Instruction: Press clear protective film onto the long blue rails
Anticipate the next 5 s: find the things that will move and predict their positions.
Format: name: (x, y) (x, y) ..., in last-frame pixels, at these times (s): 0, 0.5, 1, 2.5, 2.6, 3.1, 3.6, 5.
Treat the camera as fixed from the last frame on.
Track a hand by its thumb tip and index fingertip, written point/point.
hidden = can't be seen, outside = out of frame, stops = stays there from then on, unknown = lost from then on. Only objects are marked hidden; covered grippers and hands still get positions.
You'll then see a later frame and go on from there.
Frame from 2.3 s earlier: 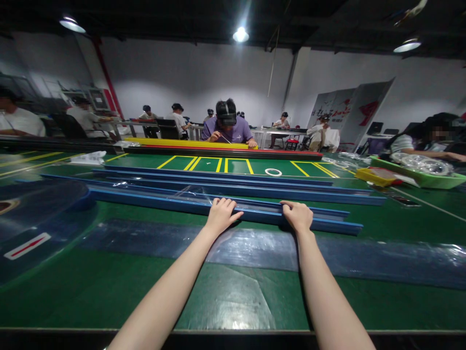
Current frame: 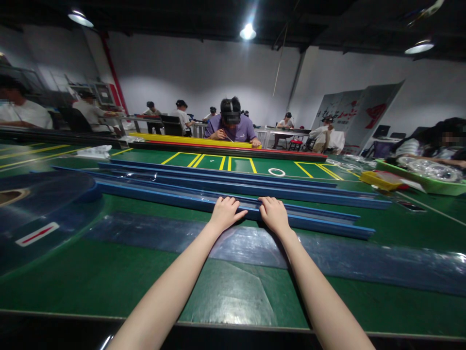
long blue channel rail: (227, 206) (227, 206) (228, 206) (228, 205) (228, 205) (237, 206) (243, 207) (243, 206)
right hand: (262, 205)/(258, 202) (262, 205)/(258, 202) (262, 205)/(258, 201) (262, 204)/(259, 201) (262, 204)/(259, 201) (271, 205)/(268, 201) (280, 204)/(277, 202) (276, 202)/(274, 200)

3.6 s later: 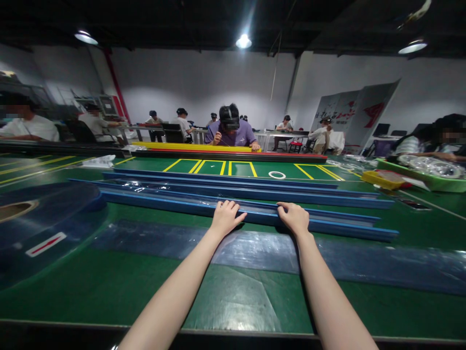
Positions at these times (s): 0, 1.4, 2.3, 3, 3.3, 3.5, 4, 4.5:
right hand: (281, 207)/(278, 205) (277, 206)/(275, 203) (274, 207)/(271, 206) (274, 207)/(270, 204) (264, 210)/(262, 211) (259, 212)/(259, 215) stops

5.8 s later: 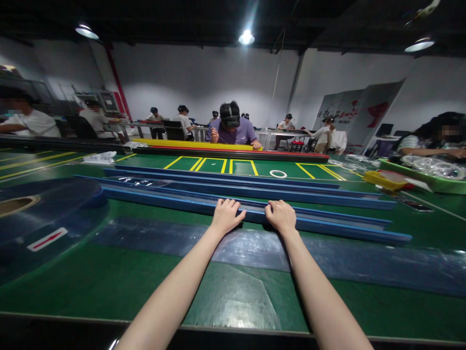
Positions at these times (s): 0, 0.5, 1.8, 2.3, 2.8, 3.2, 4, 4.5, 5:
long blue channel rail: (254, 211) (264, 212) (265, 212) (274, 213) stops
right hand: (269, 206)/(269, 209) (280, 206)/(279, 207) (266, 205)/(261, 202) (284, 206)/(280, 204) (282, 205)/(278, 202) (270, 206)/(265, 204) unknown

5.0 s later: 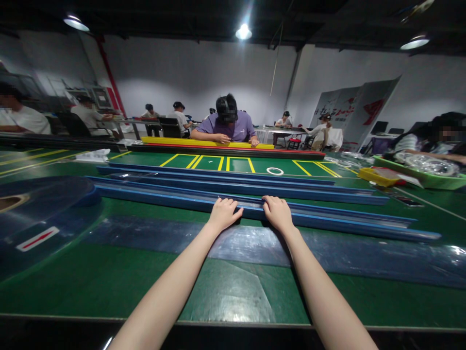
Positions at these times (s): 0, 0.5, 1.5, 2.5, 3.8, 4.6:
right hand: (266, 203)/(262, 200) (265, 203)/(262, 201) (266, 203)/(262, 201) (265, 203)/(262, 201) (249, 209)/(255, 211) (248, 207)/(254, 210)

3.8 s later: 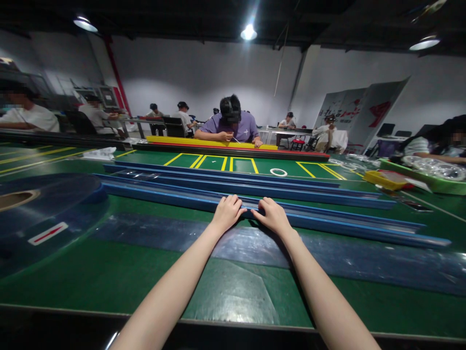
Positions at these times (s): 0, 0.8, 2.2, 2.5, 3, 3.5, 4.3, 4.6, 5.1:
long blue channel rail: (275, 211) (276, 211) (285, 213) (285, 212) (286, 213) (285, 213) (286, 213) (286, 213) (300, 215)
right hand: (253, 210)/(259, 212) (252, 208)/(257, 211) (293, 196)/(287, 210) (291, 198)/(287, 211) (278, 202)/(275, 209) (264, 210)/(263, 212) (256, 210)/(258, 212) (260, 209)/(261, 212) (276, 215)/(278, 217)

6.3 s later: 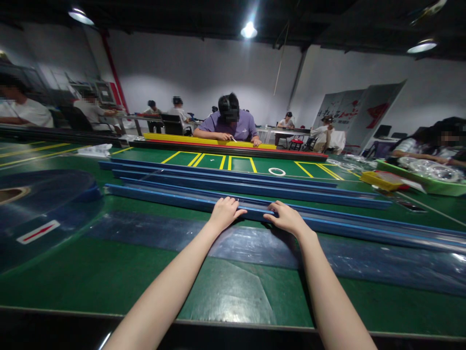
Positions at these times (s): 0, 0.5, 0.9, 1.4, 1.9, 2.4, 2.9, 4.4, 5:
long blue channel rail: (297, 216) (297, 216) (297, 216) (297, 216) (305, 217) (320, 219) (320, 220) (331, 221) (331, 221)
right hand: (265, 214)/(268, 212) (263, 215)/(262, 206) (263, 214)/(261, 207) (256, 212)/(254, 212) (264, 212)/(262, 215) (281, 214)/(279, 217) (264, 212)/(269, 214) (262, 214)/(269, 217) (259, 214)/(263, 216)

